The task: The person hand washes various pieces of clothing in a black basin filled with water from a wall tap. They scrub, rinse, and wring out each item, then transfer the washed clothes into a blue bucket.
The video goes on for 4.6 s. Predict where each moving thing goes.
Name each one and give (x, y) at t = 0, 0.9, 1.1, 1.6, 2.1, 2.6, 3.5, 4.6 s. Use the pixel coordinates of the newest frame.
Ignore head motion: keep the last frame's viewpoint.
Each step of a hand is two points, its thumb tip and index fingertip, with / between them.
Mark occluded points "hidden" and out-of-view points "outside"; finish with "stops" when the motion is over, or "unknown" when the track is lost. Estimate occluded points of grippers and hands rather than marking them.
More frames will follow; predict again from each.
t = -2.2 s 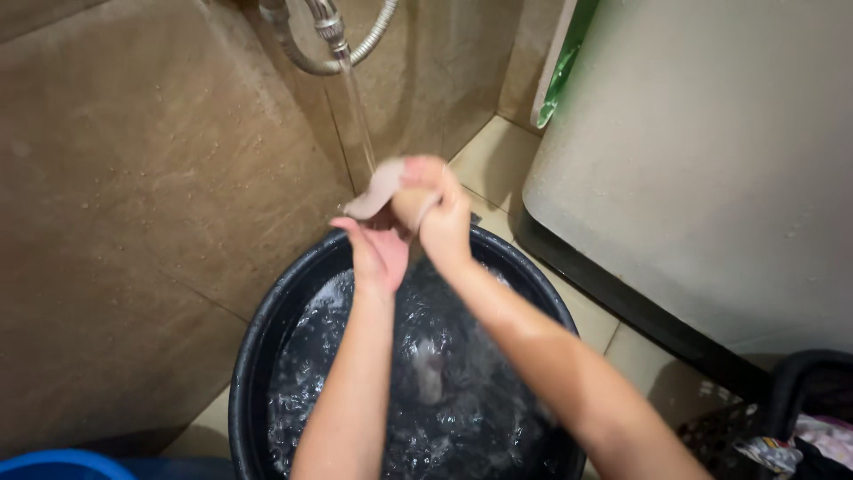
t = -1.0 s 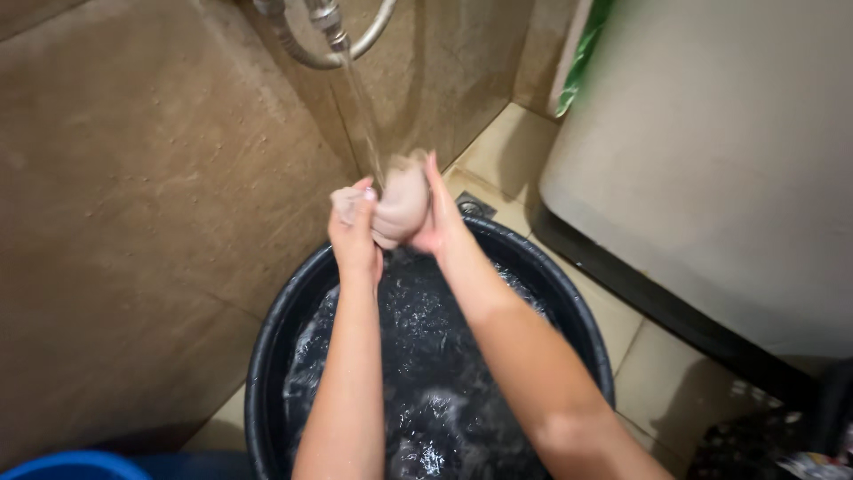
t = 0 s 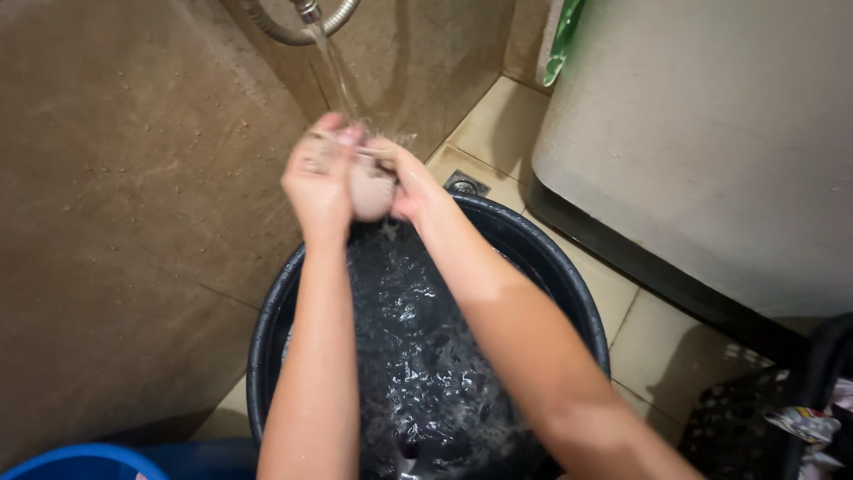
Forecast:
beige bra: (369, 180) (393, 261) (775, 402) hidden hidden hidden hidden hidden
left hand: (350, 142)/(339, 123) (433, 220)/(448, 214) (484, 277)/(483, 277) (368, 409)/(345, 364) (394, 438)/(395, 423) (389, 363)/(386, 370) (376, 347)/(402, 334) (338, 370)/(344, 362)
right hand: (366, 140)/(357, 149) (419, 279)/(432, 260) (725, 301)/(756, 307) (585, 379)/(574, 344) (447, 434)/(440, 430) (462, 409)/(452, 393) (372, 358)/(387, 341) (377, 441)/(368, 427)

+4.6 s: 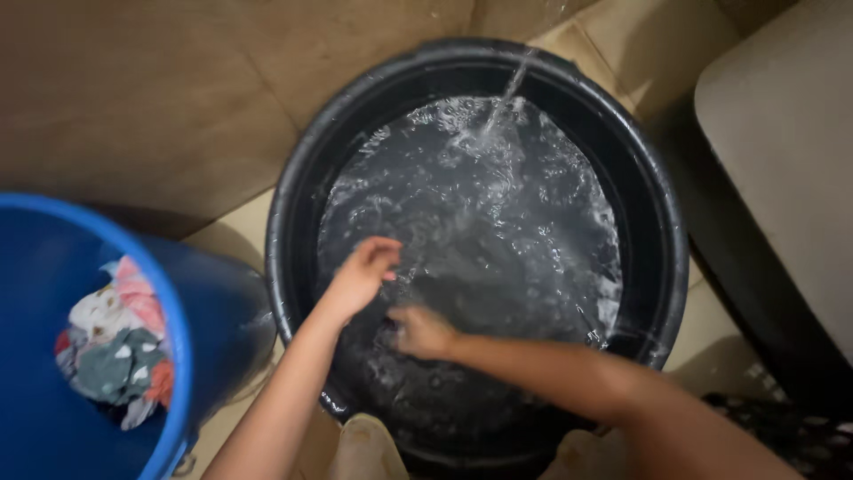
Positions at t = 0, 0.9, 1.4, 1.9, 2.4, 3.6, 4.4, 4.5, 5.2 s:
light blue garment: hidden hidden hidden hidden (600, 280) (600, 280) (557, 269) (563, 260) (556, 200)
purple garment: hidden (191, 310) (191, 310) (191, 310) (191, 310) (191, 310) (506, 272) (490, 257) (472, 359)
orange garment: (161, 383) (161, 383) (161, 383) hidden hidden (151, 424) (500, 421) (460, 317) (515, 389)
dark green patterned garment: (117, 365) (153, 330) (173, 311) hidden (467, 340) (488, 353) (530, 287) stops
pink and white garment: (139, 293) (139, 293) (168, 256) hidden (608, 385) stops
white patterned garment: (99, 313) (99, 313) (99, 313) (99, 313) (99, 313) (99, 313) (99, 313) (99, 313) (493, 192)
left hand: (393, 250)/(399, 244) (204, 291)/(166, 244) (176, 270)/(154, 243) unknown
right hand: (392, 335)/(387, 317) (501, 218)/(536, 236) (548, 244)/(580, 264) outside outside (503, 353)/(474, 307) (569, 256)/(585, 236) (556, 274)/(577, 239) (564, 168)/(610, 137)

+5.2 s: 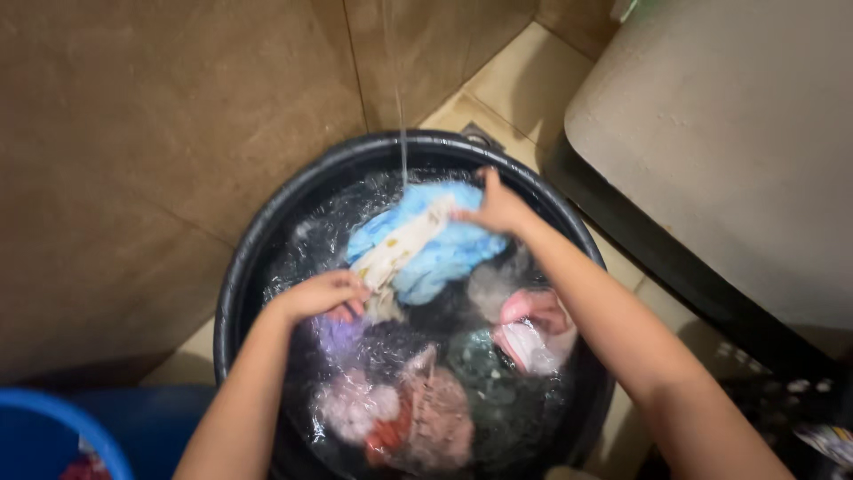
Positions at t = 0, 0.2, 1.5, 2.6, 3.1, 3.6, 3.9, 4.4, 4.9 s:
light blue garment: (433, 247) (424, 243) (371, 247) (388, 245) (393, 204) (386, 122) (332, 97) (398, 141) (387, 83)
white patterned garment: (397, 253) (405, 251) (364, 394) stops
left hand: (363, 293)/(361, 295) (398, 272)/(372, 240) (336, 230)/(366, 223) (383, 269)/(352, 257) (402, 227)/(388, 199) (378, 139)/(352, 92) (323, 110)/(348, 94) (404, 132)/(365, 87) (330, 67)/(332, 65)
right hand: (448, 211)/(477, 173) (427, 239)/(456, 223) (367, 258)/(377, 232) (417, 216)/(436, 206) (405, 142)/(401, 152) (437, 67)/(402, 81) (329, 100)/(344, 105) (432, 123)/(411, 124) (415, 26)/(393, 37)

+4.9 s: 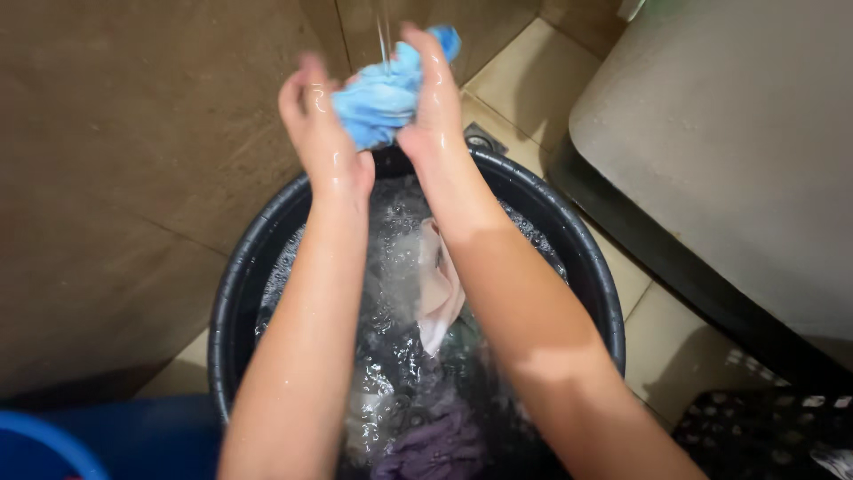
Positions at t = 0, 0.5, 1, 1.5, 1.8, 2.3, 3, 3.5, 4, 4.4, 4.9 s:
light blue garment: (384, 96) (344, 218) (589, 196) (798, 334) outside stops
light pink garment: (491, 287) (491, 287) (491, 287) (491, 287) (456, 288) (384, 315) (387, 296) (389, 249) (369, 264) (407, 205) (383, 244)
pink and white garment: (439, 287) (439, 287) (439, 287) (420, 265) (386, 313) (415, 439) stops
left hand: (324, 81)/(327, 79) (417, 142)/(444, 123) (665, 190)/(637, 177) (438, 284)/(431, 263) (390, 351)/(398, 323) (363, 343)/(362, 336) (386, 273)/(368, 258) (385, 227)/(409, 236) (406, 279)/(405, 264) (387, 232)/(371, 208) (376, 290)/(382, 276)
right hand: (413, 38)/(390, 49) (306, 311)/(357, 290) (617, 405)/(641, 376) (698, 396)/(685, 333) (479, 309)/(460, 267) (376, 298)/(379, 289) (396, 281)/(389, 272) (402, 219)/(401, 223) (422, 266)/(416, 261) (443, 162)/(445, 166) (422, 274)/(410, 251)

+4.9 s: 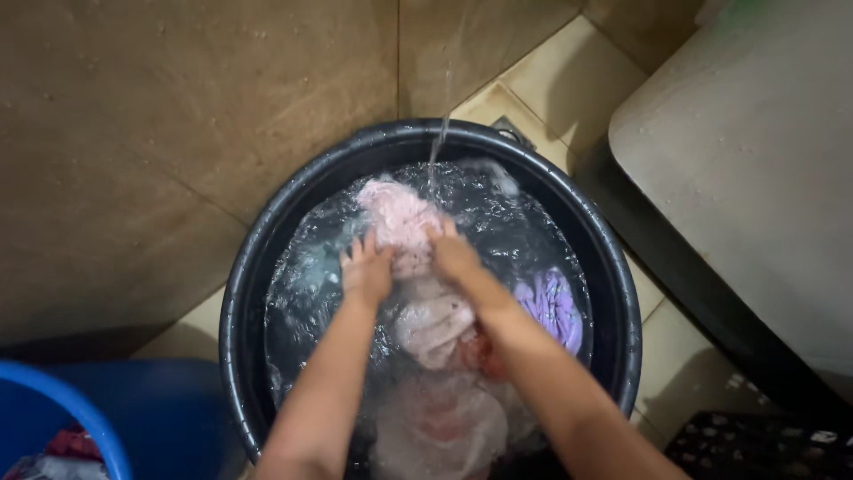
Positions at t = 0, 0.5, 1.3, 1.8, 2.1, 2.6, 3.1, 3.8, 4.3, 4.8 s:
light pink garment: (403, 221) (439, 219) (501, 114) (399, 124) (424, 183) (433, 196) (453, 124) outside outside hidden
purple garment: (550, 309) (550, 309) (550, 309) (550, 309) (550, 309) (550, 309) (550, 309) (550, 309) (462, 227) (425, 246)
left hand: (390, 267)/(396, 254) (411, 146)/(424, 129) (519, 87)/(486, 58) (441, 55)/(490, 63) (399, 152)/(413, 159) (441, 160)/(436, 141) (432, 85)/(455, 81) (540, 221)/(527, 216) (421, 234)/(407, 235) (345, 252)/(338, 258)
right hand: (436, 257)/(426, 232) (460, 186)/(447, 151) (535, 82)/(475, 81) (385, 127)/(406, 117) (451, 152)/(451, 135) (473, 156)/(421, 165) (460, 107)/(469, 109) outside (678, 331)/(676, 279) (376, 284)/(387, 261)

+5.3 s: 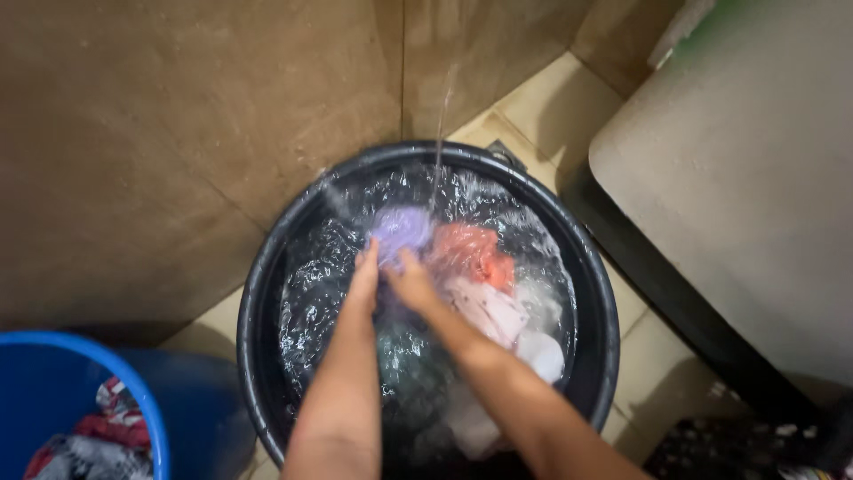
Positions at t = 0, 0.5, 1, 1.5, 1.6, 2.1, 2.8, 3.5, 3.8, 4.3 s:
purple garment: (401, 236) (397, 265) (390, 259) (406, 255) (389, 273) (397, 301) (426, 215) (408, 260) (403, 276) (397, 269)
left hand: (374, 241)/(368, 243) (358, 271)/(350, 242) (376, 212)/(379, 202) (352, 264)/(346, 254) (334, 287)/(333, 278) (368, 288)/(365, 293) (386, 229)/(381, 216) (376, 281)/(374, 263) (386, 284)/(389, 257) (471, 286)/(469, 284)
right hand: (394, 261)/(404, 248) (427, 279)/(420, 252) (441, 195)/(420, 198) (461, 225)/(455, 230) (432, 268)/(429, 269) (403, 266)/(413, 272) (467, 222)/(466, 192) (429, 256)/(439, 245) (419, 249)/(421, 244) (400, 254)/(393, 236)

